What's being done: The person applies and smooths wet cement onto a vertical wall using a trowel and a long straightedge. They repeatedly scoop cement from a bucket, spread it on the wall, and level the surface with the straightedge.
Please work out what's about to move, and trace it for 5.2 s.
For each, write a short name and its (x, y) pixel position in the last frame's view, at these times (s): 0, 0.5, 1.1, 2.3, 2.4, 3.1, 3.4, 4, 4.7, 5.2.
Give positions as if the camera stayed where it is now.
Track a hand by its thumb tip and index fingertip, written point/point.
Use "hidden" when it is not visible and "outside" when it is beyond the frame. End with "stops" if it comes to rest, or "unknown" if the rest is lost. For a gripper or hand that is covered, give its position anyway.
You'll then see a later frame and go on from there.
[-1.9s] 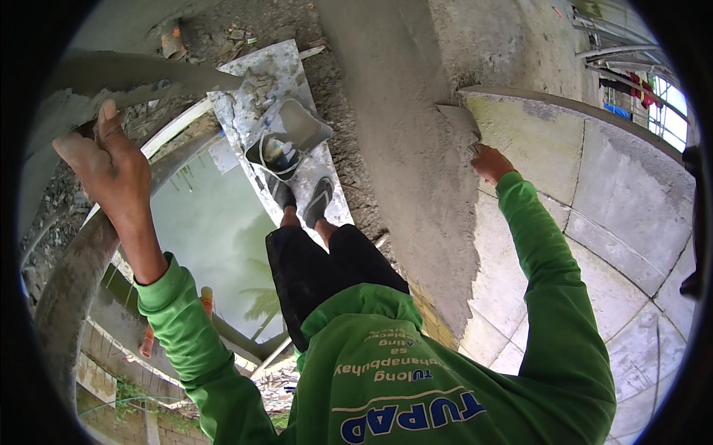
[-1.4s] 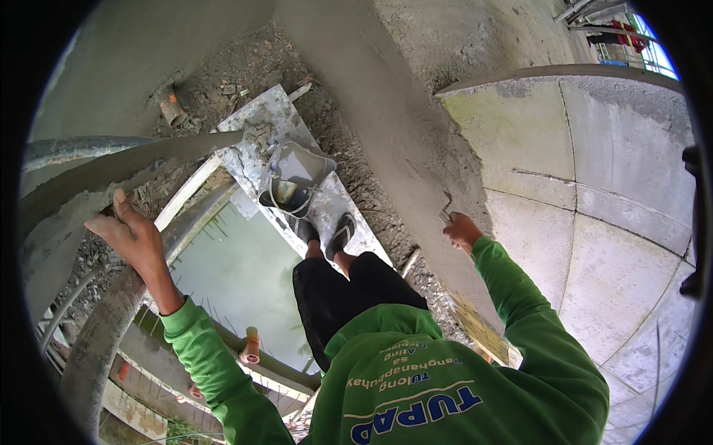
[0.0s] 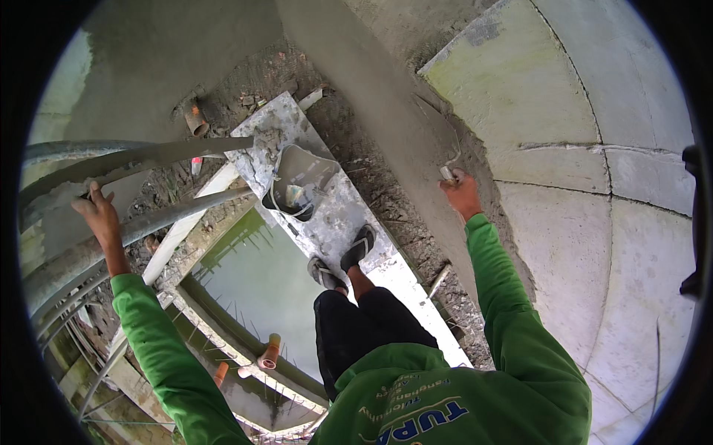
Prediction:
wooden-handled trowel: (448, 154) (439, 152) (437, 152) (427, 167) (422, 157) (434, 170) (474, 212) (443, 298) (417, 30) (372, 34)
long metal straightedge: (128, 167) (128, 157) (134, 156) (137, 158) (136, 157) (136, 154) (127, 160) (146, 157) (147, 158) (192, 20)
left hand: (94, 181)/(88, 189) (96, 174)/(91, 184) (94, 173)/(90, 182) (91, 175)/(87, 185) (90, 174)/(86, 184) (95, 172)/(90, 179) (97, 173)/(90, 183) (100, 170)/(82, 182) (112, 166)/(89, 191) outside/(146, 12)
right hand: (440, 184)/(448, 178) (433, 180)/(440, 175) (432, 182)/(439, 176) (426, 198)/(436, 185) (420, 187)/(429, 174) (432, 198)/(440, 189) (460, 235)/(467, 226) (428, 323)/(431, 315) (392, 65)/(413, 57) (422, 317)/(425, 316)

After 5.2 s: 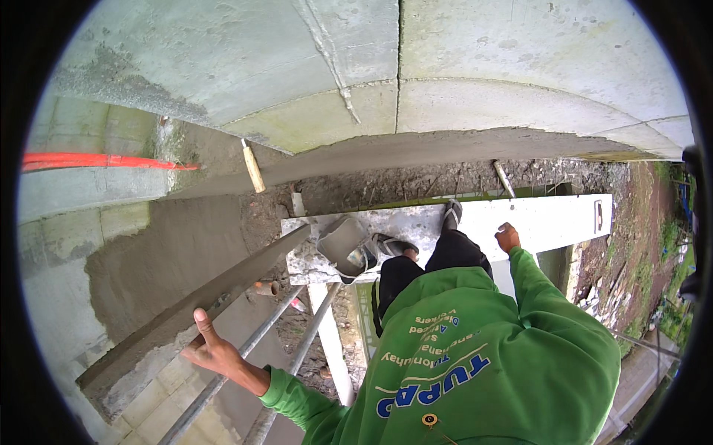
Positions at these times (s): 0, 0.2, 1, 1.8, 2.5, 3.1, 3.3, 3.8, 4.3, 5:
long metal straightedge: (212, 306) (282, 226) (375, 162) (373, 163) (332, 167) (334, 161) (340, 160) (335, 162) (361, 163) (350, 164)
left hand: (203, 309)/(197, 319) (293, 216)/(264, 219) (370, 155)/(348, 164) (376, 161)/(355, 165) (372, 160)/(347, 157) (366, 155)/(344, 153) (370, 154)/(347, 153) (362, 156)/(339, 154) (379, 156)/(357, 154) (366, 156)/(343, 154)
right hand: (496, 234)/(498, 229) (504, 237)/(505, 236) (546, 275)/(546, 273) (505, 214)/(507, 220) (382, 178)/(377, 184) (378, 168)/(372, 168) (386, 169)/(380, 168) (375, 169)/(369, 169) (398, 168)/(392, 168) (385, 168)/(379, 168)

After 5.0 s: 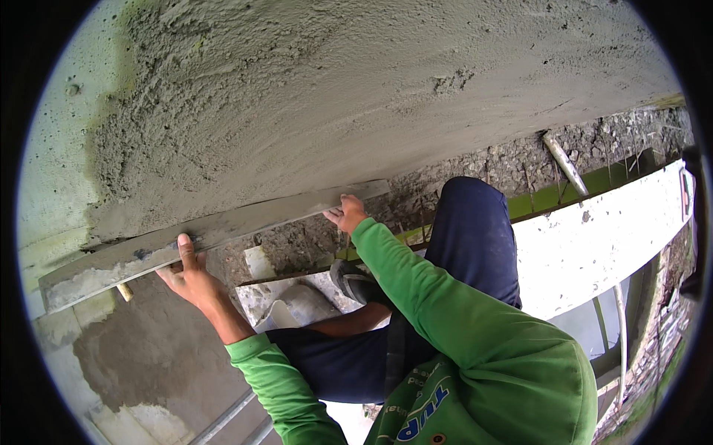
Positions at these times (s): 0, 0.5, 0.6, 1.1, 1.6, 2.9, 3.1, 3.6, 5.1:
long metal straightedge: (228, 228) (247, 213) (253, 211) (236, 217) (252, 208) (248, 212) (270, 198) (309, 181) (320, 179)
left hand: (182, 235)/(156, 242) (189, 225)/(165, 232) (191, 228)/(169, 231) (188, 225)/(160, 232) (194, 220)/(165, 227) (194, 224)/(161, 231) (205, 215)/(169, 224) (224, 197)/(186, 210) (236, 189)/(184, 203)
right hand: (342, 194)/(337, 195) (379, 178)/(374, 182) (390, 177)/(383, 179) (352, 187)/(347, 189) (388, 173)/(391, 177) (377, 179)/(380, 184) (405, 170)/(410, 175) (468, 146)/(468, 149) (452, 150)/(447, 153)

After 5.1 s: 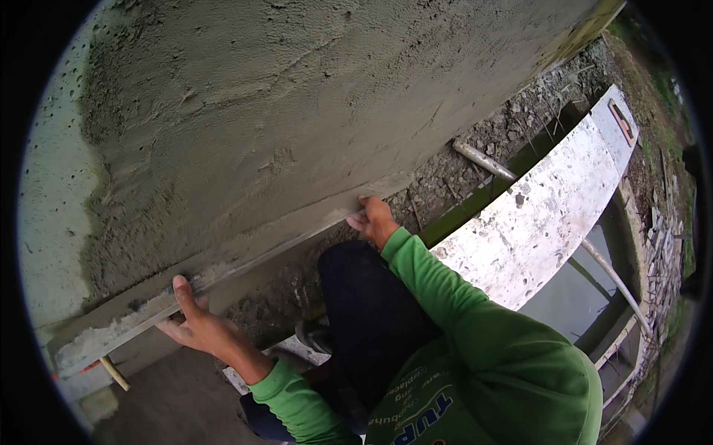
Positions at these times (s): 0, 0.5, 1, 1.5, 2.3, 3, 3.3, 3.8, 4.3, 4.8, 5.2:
long metal straightedge: (245, 257) (269, 223) (297, 269) (348, 236) (353, 222) (331, 225) (298, 238) (342, 218) (341, 207) (285, 214) (311, 226)
left hand: (178, 278)/(149, 295) (185, 261)/(155, 278) (222, 321)/(225, 318) (297, 276)/(292, 275) (286, 265)/(294, 262) (261, 276)/(266, 274) (234, 287)/(236, 283) (263, 276)/(268, 273) (260, 264)/(262, 262) (200, 308)/(209, 307) (198, 318)/(203, 315)
right hand: (360, 195)/(358, 199) (411, 160)/(406, 164) (368, 217)/(367, 220) (390, 203)/(396, 202) (393, 191)/(399, 189) (390, 177)/(395, 178) (388, 171)/(394, 172) (407, 172)/(410, 172) (405, 154)/(414, 152) (283, 204)/(310, 194) (324, 230)/(338, 204)

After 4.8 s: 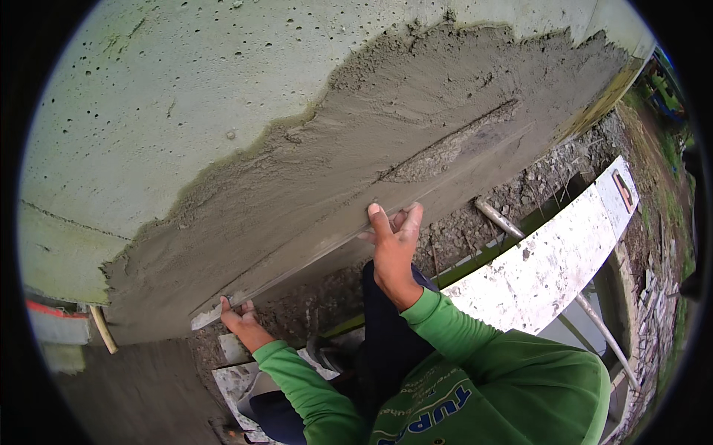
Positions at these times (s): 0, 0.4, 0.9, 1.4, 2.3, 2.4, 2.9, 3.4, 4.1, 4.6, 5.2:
long metal straightedge: (345, 225) (364, 240) (409, 224) (413, 214) (312, 217) (339, 224) (378, 208) (330, 216) (305, 274) (274, 272) (312, 228)
left hand: (220, 298)/(227, 300) (216, 307)/(221, 305) (345, 245)/(344, 250) (303, 259)/(305, 258) (202, 315)/(206, 312) (210, 307)/(217, 304) (246, 287)/(252, 285) (221, 312)/(224, 306) (240, 297)/(245, 299) (215, 288)/(217, 293) (317, 224)/(309, 237)
right hand: (375, 205)/(392, 205) (394, 236)/(405, 221) (472, 190)/(471, 192) (476, 177)/(478, 179) (286, 247)/(309, 223) (340, 234)/(361, 209) (404, 186)/(422, 174) (267, 262)/(288, 229) (390, 233)/(388, 235) (393, 221)/(388, 225) (459, 190)/(450, 196)

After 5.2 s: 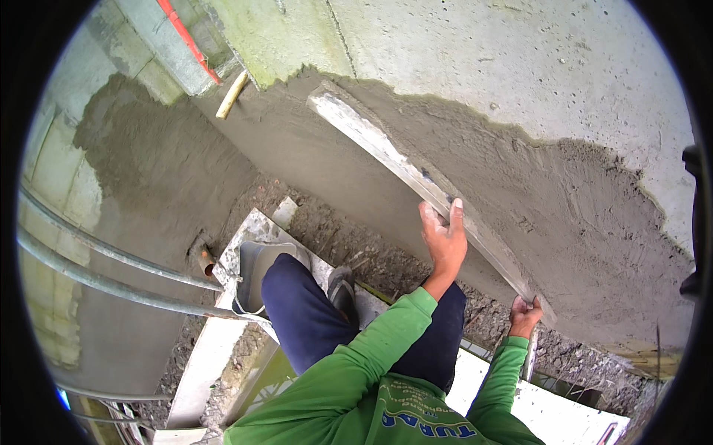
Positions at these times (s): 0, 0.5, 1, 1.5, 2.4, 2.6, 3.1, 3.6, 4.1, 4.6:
long metal straightedge: (440, 206) (423, 201) (469, 205) (472, 230) (504, 252) (507, 247) (483, 183) (524, 263) (502, 244) (482, 202)
left hand: (458, 204)/(443, 206) (403, 176)/(377, 174) (503, 222)/(477, 211) (495, 255)/(480, 238) (411, 207)/(411, 212) (391, 202)/(398, 209) (324, 192)/(333, 192) (427, 221)/(430, 225) (376, 205)/(381, 210) (324, 201)/(332, 204)
right hand: (538, 297)/(529, 295) (521, 283)/(514, 281) (542, 301)/(535, 298) (547, 322)/(542, 317) (583, 280)/(580, 289) (574, 261)/(574, 270) (438, 185)/(455, 193) (596, 284)/(595, 291) (537, 241)/(546, 252) (427, 199)/(445, 207)

